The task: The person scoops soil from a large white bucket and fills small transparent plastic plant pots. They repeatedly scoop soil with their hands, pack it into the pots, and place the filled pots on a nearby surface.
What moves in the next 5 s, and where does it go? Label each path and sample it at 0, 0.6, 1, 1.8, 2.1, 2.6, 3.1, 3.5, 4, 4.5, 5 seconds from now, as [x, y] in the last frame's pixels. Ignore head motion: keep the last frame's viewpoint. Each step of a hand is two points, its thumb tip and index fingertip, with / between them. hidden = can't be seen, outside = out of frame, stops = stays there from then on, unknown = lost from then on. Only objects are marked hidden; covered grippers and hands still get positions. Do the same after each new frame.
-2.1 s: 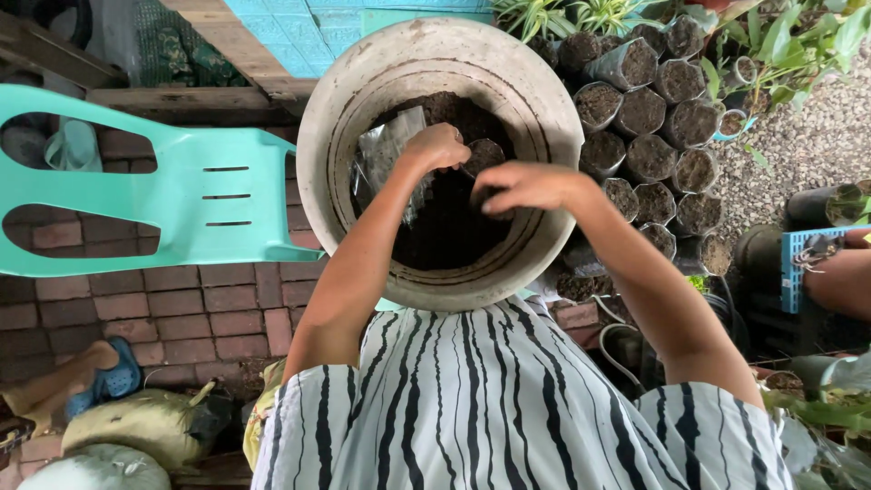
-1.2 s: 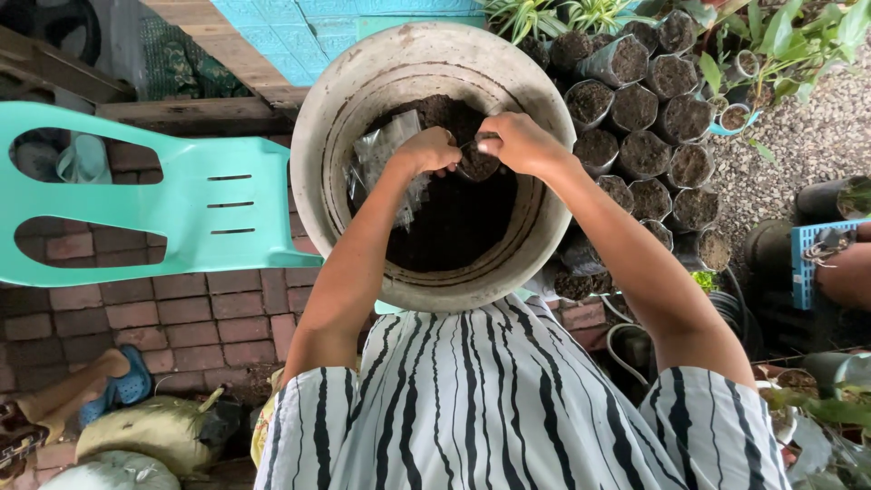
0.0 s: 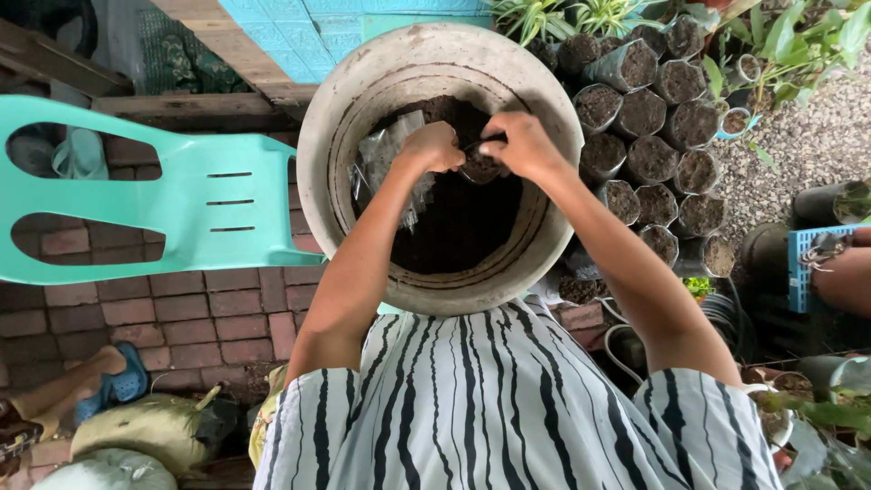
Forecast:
small transparent plastic pot: [479, 162] [471, 161] [476, 163] [477, 164] [478, 164] [478, 162] [481, 167] [484, 165] [469, 140] [501, 113] [488, 116]
left hand: [459, 161]/[447, 162] [461, 159]/[454, 161] [461, 161]/[450, 162] [463, 163]/[449, 167] [462, 163]/[448, 166] [464, 161]/[450, 167] [480, 161]/[486, 151] [476, 168]/[481, 149] [451, 123]/[455, 123] [450, 98]/[485, 129] [463, 90]/[482, 95]
right hand: [483, 150]/[487, 136] [466, 167]/[472, 155] [470, 164]/[479, 137] [477, 164]/[488, 151] [478, 144]/[487, 145] [479, 165]/[484, 148] [483, 156]/[489, 159] [483, 149]/[489, 156] [470, 195]/[457, 144] [506, 128]/[506, 69] [492, 138]/[490, 77]

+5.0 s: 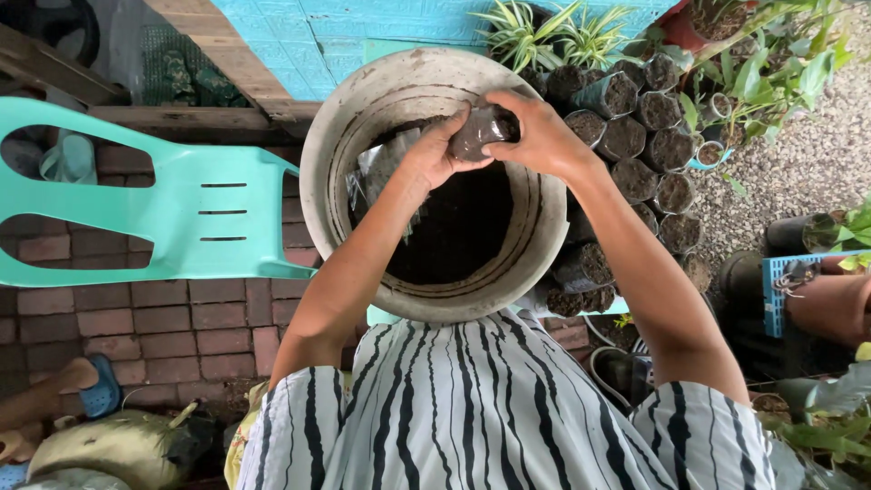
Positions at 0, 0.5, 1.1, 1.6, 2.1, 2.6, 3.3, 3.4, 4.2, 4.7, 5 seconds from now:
small transparent plastic pot: [485, 133] [472, 170] [483, 177] [484, 178] [480, 183] [477, 177] [509, 145] [566, 94] [577, 99] [580, 107] [574, 111]
left hand: [462, 108]/[479, 115] [460, 125]/[462, 130] [474, 184]/[464, 182] [479, 179]/[459, 177] [472, 169]/[471, 165] [479, 182]/[470, 167] [425, 152]/[415, 138] [436, 152]/[430, 141] [583, 55]/[559, 78] [572, 92]/[539, 120] [552, 118]/[537, 120]
right hand: [488, 153]/[487, 97] [482, 204]/[461, 161] [485, 200]/[483, 157] [480, 170]/[477, 163] [473, 194]/[468, 172] [479, 180]/[473, 167] [509, 170]/[506, 118] [555, 129]/[565, 67] [554, 133]/[568, 78] [565, 136]/[576, 95] [582, 97]/[576, 90]

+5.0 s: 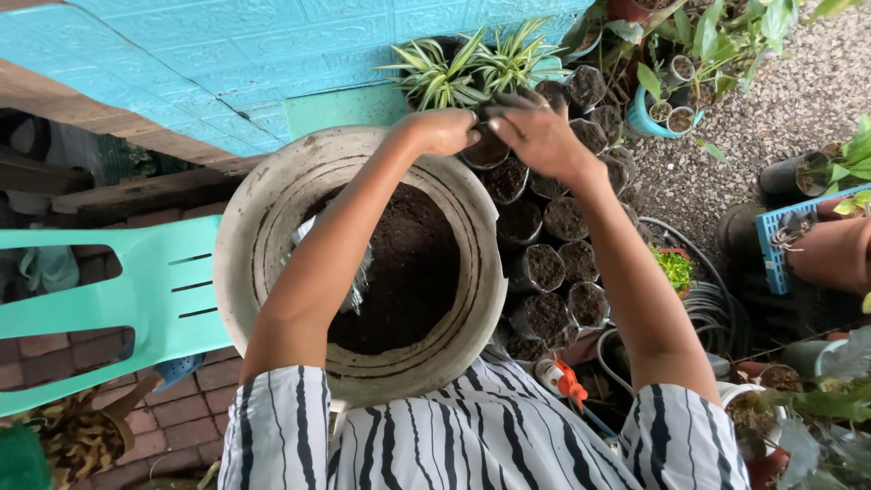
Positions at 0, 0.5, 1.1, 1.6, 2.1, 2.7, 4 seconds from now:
small transparent plastic pot: [485, 144] [487, 144] [488, 148] [458, 151] stops
small transparent plastic pot: hidden hidden hidden hidden [345, 226] [399, 243] [409, 261]
left hand: [480, 138]/[468, 141] [477, 140]/[473, 135] [484, 116]/[479, 119] [369, 219]/[347, 220] [331, 241]/[327, 236] [378, 228]/[376, 218] [394, 263]/[393, 244]
right hand: [495, 123]/[491, 112] [493, 136]/[497, 109] [504, 119]/[510, 93] [420, 235]/[436, 228] [400, 256]/[408, 250] [408, 228]/[412, 228] [436, 217]/[423, 222]

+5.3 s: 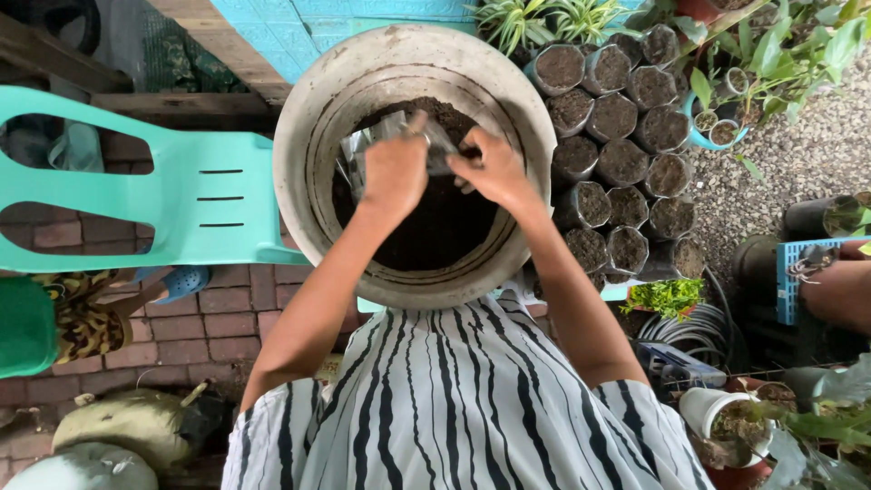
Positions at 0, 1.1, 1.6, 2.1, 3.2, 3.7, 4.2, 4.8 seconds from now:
small transparent plastic pot: [435, 147] [427, 113] [424, 114] [425, 117] [431, 122] [427, 112] [427, 113] [428, 121]
left hand: [413, 147]/[415, 140] [408, 116]/[415, 106] [409, 119]/[413, 107] [409, 120]/[409, 108] [415, 126]/[418, 112] [411, 114]/[412, 101] [406, 118]/[410, 111] [412, 121]/[412, 120]
right hand: [458, 162]/[470, 155] [424, 193]/[419, 150] [421, 195]/[413, 151] [420, 202]/[412, 163] [443, 248]/[428, 236] [463, 179]/[456, 153] [456, 151]/[461, 140] [435, 198]/[439, 171]

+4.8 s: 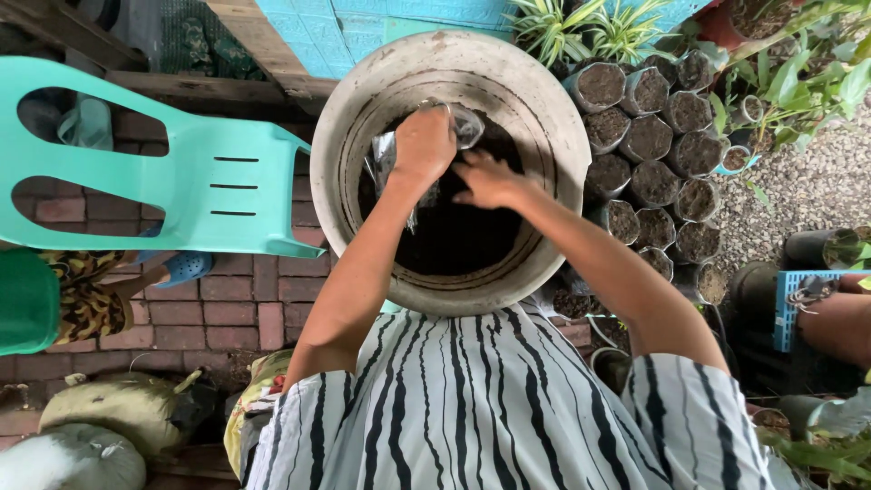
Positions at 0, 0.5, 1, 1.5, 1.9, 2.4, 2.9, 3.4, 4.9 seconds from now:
small transparent plastic pot: [463, 128] [475, 154] [475, 148] [477, 152] [482, 160] [484, 155] [488, 156] [472, 140] [476, 156]
left hand: [447, 127]/[447, 126] [462, 151]/[470, 141] [454, 145]/[468, 136] [470, 169]/[472, 151] [473, 177]/[477, 149] [479, 172]/[477, 155] [484, 172]/[485, 139] [460, 156]/[472, 127] [464, 169]/[482, 140]
right hand: [458, 204]/[463, 178] [451, 264]/[455, 234] [474, 242]/[466, 215] [486, 167]/[490, 140] [486, 156]/[492, 143] [484, 151]/[496, 131] [503, 157]/[501, 146] [503, 163]/[499, 159] [504, 140]/[503, 126]

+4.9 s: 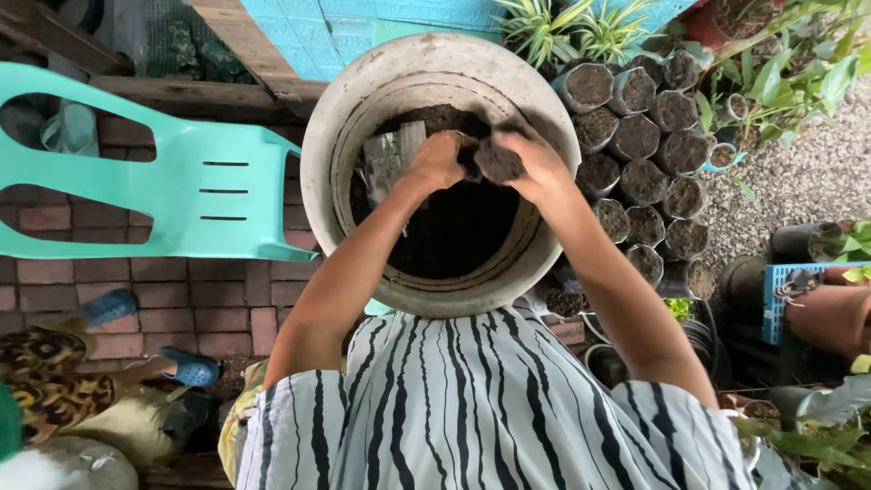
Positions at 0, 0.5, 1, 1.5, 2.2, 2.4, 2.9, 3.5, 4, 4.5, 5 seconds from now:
small transparent plastic pot: [468, 158] [474, 156] [481, 148] [481, 153] [485, 170] [473, 174] [472, 170] [481, 170] [479, 166] stops
left hand: [456, 171]/[474, 142] [478, 175]/[477, 147] [468, 161]/[484, 131] [473, 148]/[459, 146] [478, 155]/[458, 144] [467, 162]/[460, 157] [464, 161]/[451, 159] [473, 155]/[473, 150] [469, 155]/[465, 151] [452, 157]/[444, 148] [465, 153]/[469, 146]
right hand: [496, 142]/[494, 128] [478, 160]/[480, 138] [494, 149]/[497, 153] [500, 142]/[510, 148] [480, 170]/[484, 153] [467, 177]/[472, 153] [474, 167]/[496, 148] [480, 158]/[489, 147] [471, 169]/[485, 161] [472, 173]/[494, 164] [466, 163]/[473, 151]

